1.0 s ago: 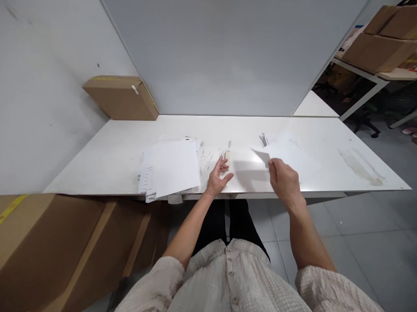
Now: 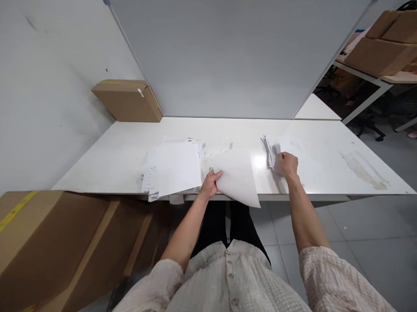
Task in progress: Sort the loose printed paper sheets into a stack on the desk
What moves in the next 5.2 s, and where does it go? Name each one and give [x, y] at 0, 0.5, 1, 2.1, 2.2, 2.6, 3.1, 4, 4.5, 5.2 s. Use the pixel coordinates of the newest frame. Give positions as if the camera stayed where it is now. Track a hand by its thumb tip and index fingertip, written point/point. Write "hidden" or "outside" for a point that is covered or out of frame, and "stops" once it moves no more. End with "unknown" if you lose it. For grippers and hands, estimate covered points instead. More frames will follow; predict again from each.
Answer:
paper sheet with printed table rows: [293, 159] [287, 158] [271, 182] [247, 168] [248, 169] [249, 181] [252, 193] [249, 187] [225, 176] [161, 169]
left hand: [222, 171]/[224, 168] [222, 171]/[224, 167] [225, 172]/[226, 167] [227, 168]/[231, 164] [227, 169]/[231, 166] [228, 170]/[231, 174] [221, 171]/[228, 160] [222, 172]/[232, 164] unknown
right hand: [281, 155]/[278, 156] [287, 156]/[283, 159] [303, 148]/[300, 154] [260, 170]/[261, 166] [260, 170]/[261, 165] [264, 178]/[263, 177] [260, 187]/[259, 189] [257, 181]/[258, 184] [239, 164]/[240, 166] [266, 154]/[270, 149]

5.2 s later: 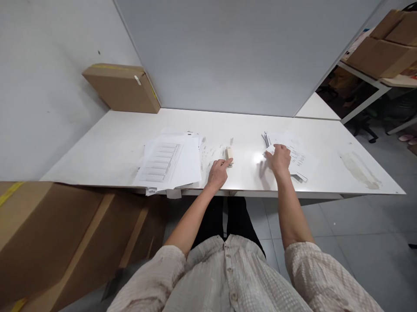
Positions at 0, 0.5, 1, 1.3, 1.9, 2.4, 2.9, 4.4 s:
paper sheet with dense table and handwriting: [293, 158] [291, 156] [268, 208] [252, 195] [238, 197] [234, 218] hidden hidden
paper sheet with faint printed form: hidden hidden [293, 153] [293, 153] [285, 155] [237, 188] [234, 194] [245, 167]
left hand: [223, 168]/[232, 159] [223, 167]/[231, 157] [240, 190]/[242, 177] [235, 185]/[239, 182] [232, 182]/[234, 179] [221, 172]/[232, 176] [228, 179]/[231, 176] [228, 161]/[228, 169]
right hand: [266, 152]/[271, 146] [281, 150]/[278, 151] [280, 184]/[276, 188] [270, 162]/[267, 166] [284, 150]/[279, 148] [262, 202]/[260, 203] [259, 208]/[256, 207] [254, 167]/[256, 161]

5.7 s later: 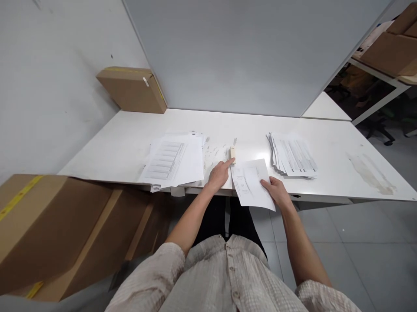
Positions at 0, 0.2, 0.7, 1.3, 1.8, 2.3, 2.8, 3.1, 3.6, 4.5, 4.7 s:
paper sheet with faint printed form: [252, 184] [252, 184] [263, 177] [180, 158] [159, 158] stops
paper sheet with diagram and dark stripe: [293, 154] [293, 154] [293, 154] [293, 154] [293, 154] [293, 156] [259, 182] [252, 184] [248, 182] stops
left hand: [226, 168]/[233, 158] [225, 168]/[233, 159] [224, 170]/[233, 159] [231, 172]/[232, 162] [224, 170]/[231, 159] [225, 170]/[231, 159] [236, 171]/[242, 172] [236, 174]/[239, 169] stops
right hand: [261, 181]/[261, 182] [261, 181]/[261, 182] [274, 175]/[274, 177] [196, 151]/[197, 150] [280, 161]/[288, 155] [293, 164]/[291, 165] [281, 190]/[273, 189] [280, 184]/[275, 186] [286, 168]/[287, 170] [287, 170]/[284, 171] [289, 170]/[286, 170]

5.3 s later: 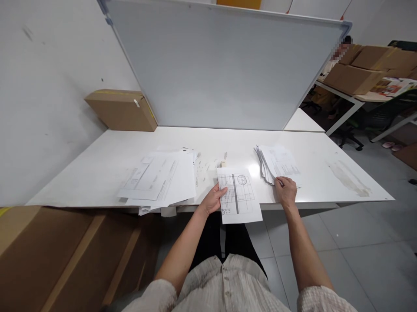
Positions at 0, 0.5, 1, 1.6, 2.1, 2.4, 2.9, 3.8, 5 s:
paper sheet with diagram and dark stripe: [238, 194] [237, 195] [225, 205] hidden hidden hidden hidden hidden hidden
paper sheet with printed text: [280, 163] [276, 166] [239, 189] [236, 193] [254, 182] [249, 181] stops
left hand: [228, 188]/[229, 180] [228, 188]/[230, 180] [225, 183]/[229, 180] [226, 185]/[229, 181] [235, 186]/[242, 176] [230, 183]/[235, 173] [229, 181]/[234, 175] stops
right hand: [278, 180]/[276, 179] [286, 173]/[283, 171] [238, 214]/[230, 209] [236, 212]/[233, 206] [267, 189]/[265, 183] [261, 186]/[260, 180] [258, 185]/[256, 180] [258, 186]/[256, 180] [260, 183]/[259, 177]

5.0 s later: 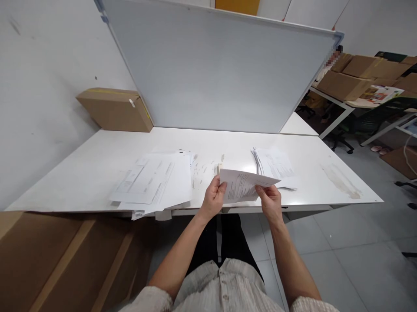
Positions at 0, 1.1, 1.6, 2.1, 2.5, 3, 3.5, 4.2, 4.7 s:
left hand: [226, 183]/[230, 176] [225, 188]/[230, 183] [226, 190]/[231, 180] [225, 189]/[229, 182] [226, 188]/[229, 182] [226, 188]/[229, 183] [226, 188]/[228, 186] [227, 189]/[230, 184] [228, 189]/[231, 182]
right hand: [258, 187]/[257, 181] [252, 187]/[252, 183] [252, 188]/[253, 183] [250, 190]/[250, 185] [250, 190]/[250, 185] [249, 190]/[249, 185] [247, 192]/[246, 188] [248, 192]/[247, 191] [247, 193]/[246, 192]

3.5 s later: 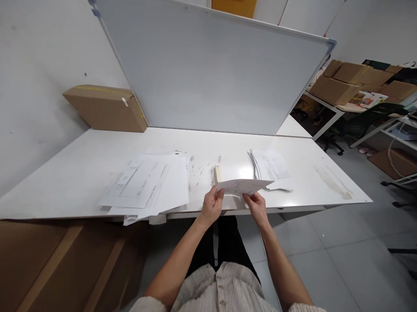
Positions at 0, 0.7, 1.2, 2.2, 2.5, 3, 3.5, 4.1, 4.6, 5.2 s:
paper sheet with printed text: [243, 186] [245, 187] [246, 187] [248, 184] [250, 184] [250, 183] [247, 185] [209, 182] [177, 190] [239, 216]
left hand: [224, 191]/[226, 188] [225, 192]/[228, 187] [226, 192]/[229, 185] [227, 194]/[230, 186] [229, 194]/[232, 186] [229, 194]/[232, 186] [223, 192]/[226, 185] [195, 193]/[182, 177] [161, 192]/[149, 180] [221, 209]/[217, 193]
right hand: [245, 194]/[243, 190] [245, 194]/[244, 193] [245, 195]/[243, 194] [243, 195]/[243, 198] [243, 195]/[243, 197] [243, 195]/[243, 198] [243, 196]/[241, 194] [223, 192]/[221, 194] [197, 198]/[196, 197] [250, 215]/[248, 214]

